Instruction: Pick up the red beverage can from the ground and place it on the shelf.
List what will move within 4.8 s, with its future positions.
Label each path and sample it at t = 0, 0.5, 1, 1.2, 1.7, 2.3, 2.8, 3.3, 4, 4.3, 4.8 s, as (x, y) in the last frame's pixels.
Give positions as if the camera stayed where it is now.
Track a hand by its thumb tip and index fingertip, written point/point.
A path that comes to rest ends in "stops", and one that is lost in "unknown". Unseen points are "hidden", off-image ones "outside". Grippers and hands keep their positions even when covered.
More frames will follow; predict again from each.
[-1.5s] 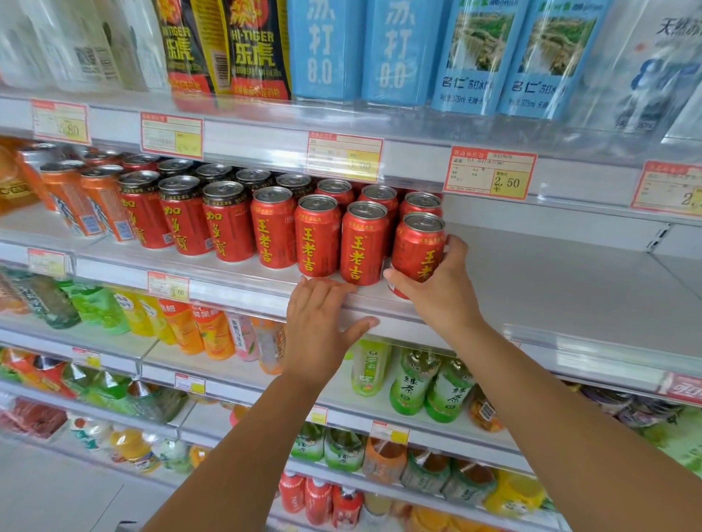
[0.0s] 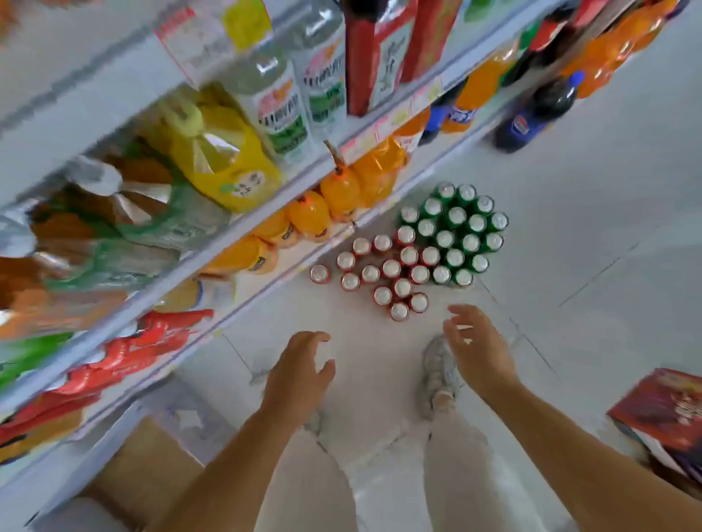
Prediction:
red beverage can: (399, 312) (399, 312) (396, 313) (395, 312) (337, 264) hidden hidden hidden hidden hidden hidden
red beverage can: (350, 282) (350, 282) (351, 285) (346, 294) (13, 338) hidden hidden hidden hidden hidden hidden
left hand: (332, 359)/(332, 336) (353, 308)/(336, 289) (362, 294)/(346, 278) (355, 304)/(340, 285) (137, 393)/(71, 251) unknown
right hand: (446, 321)/(445, 309) (390, 319)/(404, 302) (388, 320)/(403, 304) (388, 320)/(403, 304) (315, 322)/(365, 219) unknown

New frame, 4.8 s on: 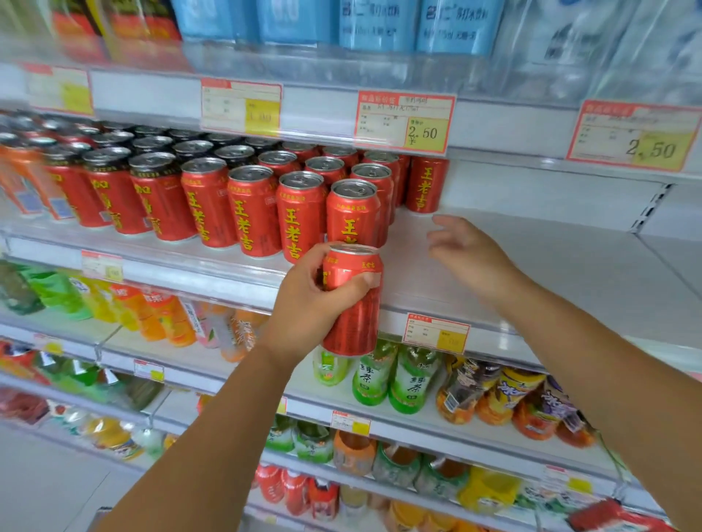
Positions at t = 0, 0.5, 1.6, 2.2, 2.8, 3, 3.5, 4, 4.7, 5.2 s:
red beverage can: (351, 299) (448, 249) (422, 196) (423, 189) stops
red beverage can: outside outside outside outside outside outside outside outside (646, 492) (514, 274)
red beverage can: outside outside outside outside outside outside outside outside (519, 431) (374, 314)
left hand: (378, 279)/(362, 253) (446, 258)/(403, 213) (380, 312)/(352, 286) (384, 313)/(361, 275) outside outside outside outside (545, 485)/(528, 394) (404, 319)/(370, 273)
right hand: (427, 247)/(430, 215) (414, 273)/(453, 215) (410, 206)/(438, 189) (448, 230)/(471, 199) outside outside outside outside (619, 504)/outside (508, 280)/(552, 234)

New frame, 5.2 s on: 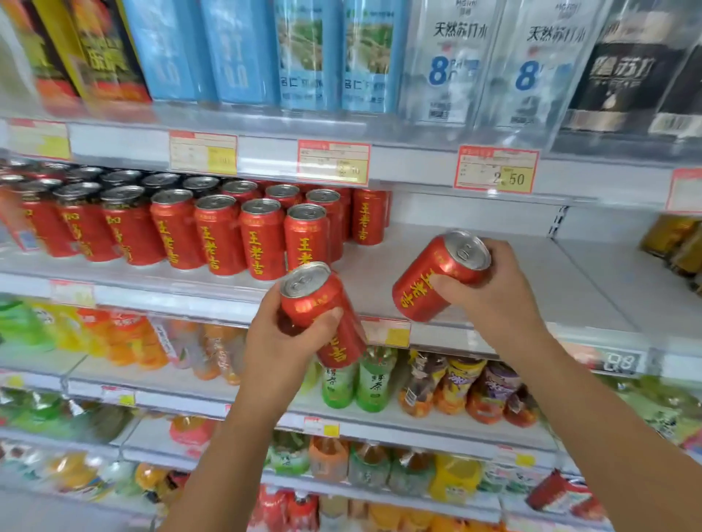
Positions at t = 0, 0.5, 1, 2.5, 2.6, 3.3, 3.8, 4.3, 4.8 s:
red beverage can: (441, 275) (375, 240) (366, 228) (368, 207) stops
red beverage can: (324, 314) (267, 304) (276, 315) (359, 250) (358, 251) (352, 236) stops
left hand: (348, 317)/(319, 280) (288, 304)/(265, 269) (295, 319)/(274, 279) (333, 324)/(309, 293) (334, 326)/(309, 292) (391, 376)/(396, 348) outside outside outside
right hand: (430, 280)/(461, 242) (360, 240)/(385, 214) (357, 246)/(381, 226) (339, 273)/(375, 230) (345, 274)/(377, 235) (497, 360)/(499, 351) outside outside outside

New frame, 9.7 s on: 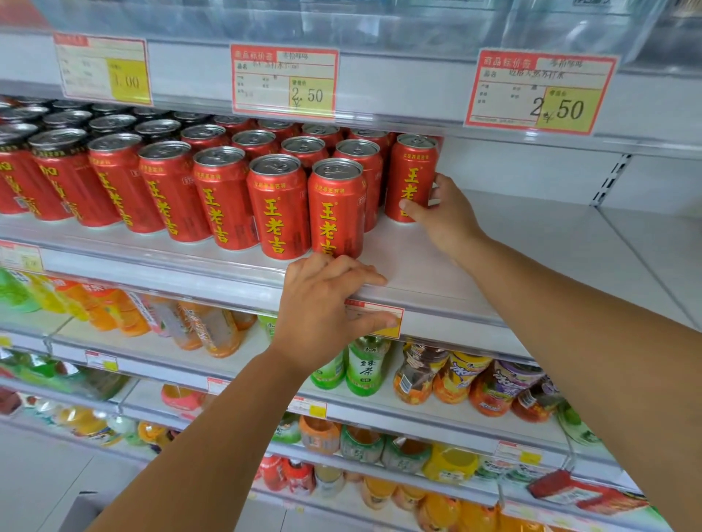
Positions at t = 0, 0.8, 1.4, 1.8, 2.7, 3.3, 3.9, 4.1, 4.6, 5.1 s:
red beverage can: outside outside outside outside outside outside outside (624, 317) (428, 221) (414, 205)
red beverage can: outside outside outside outside outside outside (579, 386) (469, 284) (300, 240) (309, 241)
left hand: (400, 316)/(384, 277) (396, 315)/(384, 281) outside outside outside outside (621, 444)/(576, 333) (507, 304)/(484, 230) (330, 240)/(298, 183) (341, 254)/(309, 182)
right hand: (399, 200)/(423, 176) (406, 195)/(436, 180) outside outside outside outside (664, 455)/outside (601, 322)/(672, 263) (405, 211)/(442, 173) (390, 225)/(431, 191)

